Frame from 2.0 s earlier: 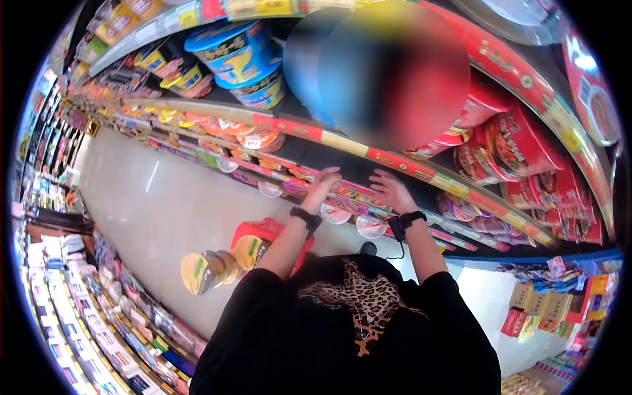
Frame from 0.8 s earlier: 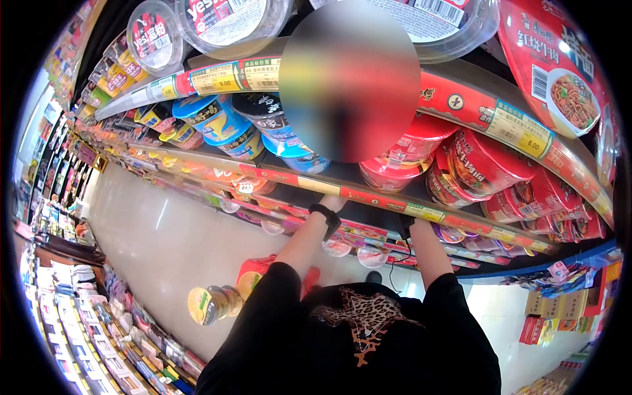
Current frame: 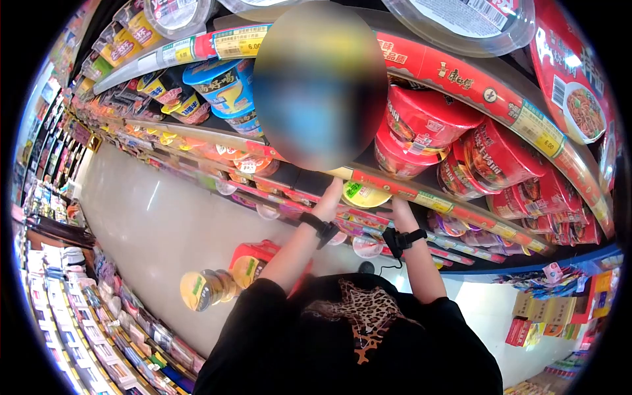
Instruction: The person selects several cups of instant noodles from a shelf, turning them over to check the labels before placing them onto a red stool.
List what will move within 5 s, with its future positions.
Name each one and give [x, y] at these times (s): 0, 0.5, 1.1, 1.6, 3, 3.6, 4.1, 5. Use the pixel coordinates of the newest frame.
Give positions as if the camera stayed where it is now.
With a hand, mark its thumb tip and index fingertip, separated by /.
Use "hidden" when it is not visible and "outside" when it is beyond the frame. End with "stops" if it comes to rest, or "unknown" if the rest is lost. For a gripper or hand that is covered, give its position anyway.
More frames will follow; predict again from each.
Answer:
yellow and black instant noodle cup: [366, 194] [365, 201] [301, 223] [259, 259] [238, 275] stops
yellow and black instant noodle cup: hidden hidden [354, 185] [354, 185] [354, 185] [354, 185] [354, 185] [352, 199]
left hand: [339, 169]/[351, 177] [337, 184]/[348, 189] [276, 222]/[276, 216] [240, 265]/[244, 260] [235, 278]/[232, 277] [297, 236]/[291, 230] [337, 186]/[335, 176] [329, 206]/[328, 198]
right hand: [391, 186]/[384, 188] [391, 195]/[377, 197] [319, 213]/[313, 217] [268, 249]/[267, 249] [250, 268]/[252, 259] [324, 226]/[323, 224] [386, 202]/[391, 191] [376, 196]/[372, 188]

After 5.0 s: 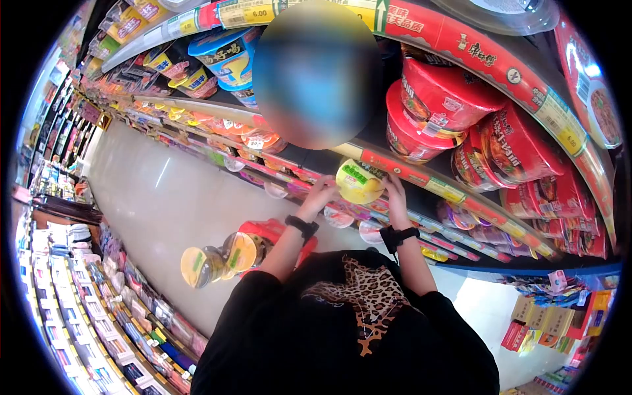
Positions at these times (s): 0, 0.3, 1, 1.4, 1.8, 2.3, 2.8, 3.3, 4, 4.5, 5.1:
yellow and black instant noodle cup: [360, 181] [356, 180] [312, 187] [264, 216] [229, 245] [223, 252] stops
left hand: [336, 186]/[336, 179] [336, 190]/[334, 187] [289, 200]/[288, 202] [251, 233]/[253, 239] [220, 262]/[222, 272] [217, 271]/[220, 274] [223, 273]/[227, 276] [225, 276]/[229, 280] [276, 252]/[284, 254] [301, 214]/[302, 203] [214, 264]/[210, 257]
right hand: [385, 179]/[382, 171] [380, 178]/[379, 168] [345, 181]/[336, 170] [285, 207]/[275, 191] [243, 236]/[237, 224] [229, 245]/[225, 234] [230, 247]/[226, 235] [226, 249]/[226, 234] [287, 225]/[285, 220] [333, 194]/[328, 191] [281, 204]/[277, 205]

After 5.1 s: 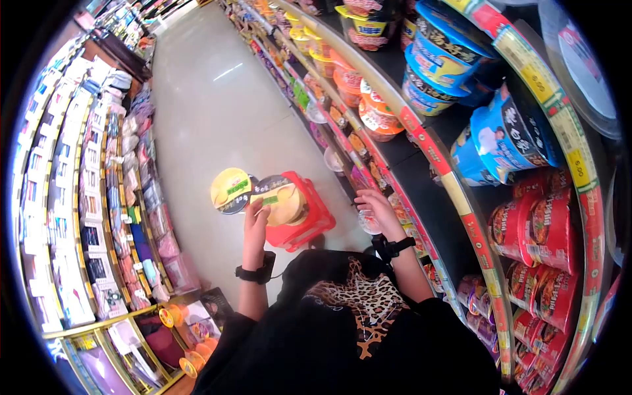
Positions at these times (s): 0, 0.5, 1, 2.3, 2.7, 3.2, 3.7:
yellow and black instant noodle cup: [276, 200] [275, 201] [282, 203] [463, 269] [467, 255] stops
left hand: [266, 209]/[263, 198] [246, 216]/[249, 207] [256, 213]/[260, 203] [470, 267]/[472, 265] [451, 259]/[455, 238] [342, 204]/[342, 183] [210, 202]/[204, 189]
right hand: [365, 195]/[359, 193] [310, 200]/[307, 191] [307, 205]/[303, 195] [466, 294]/[478, 283] [450, 278]/[453, 265] [406, 236]/[400, 227] [294, 196]/[289, 190]

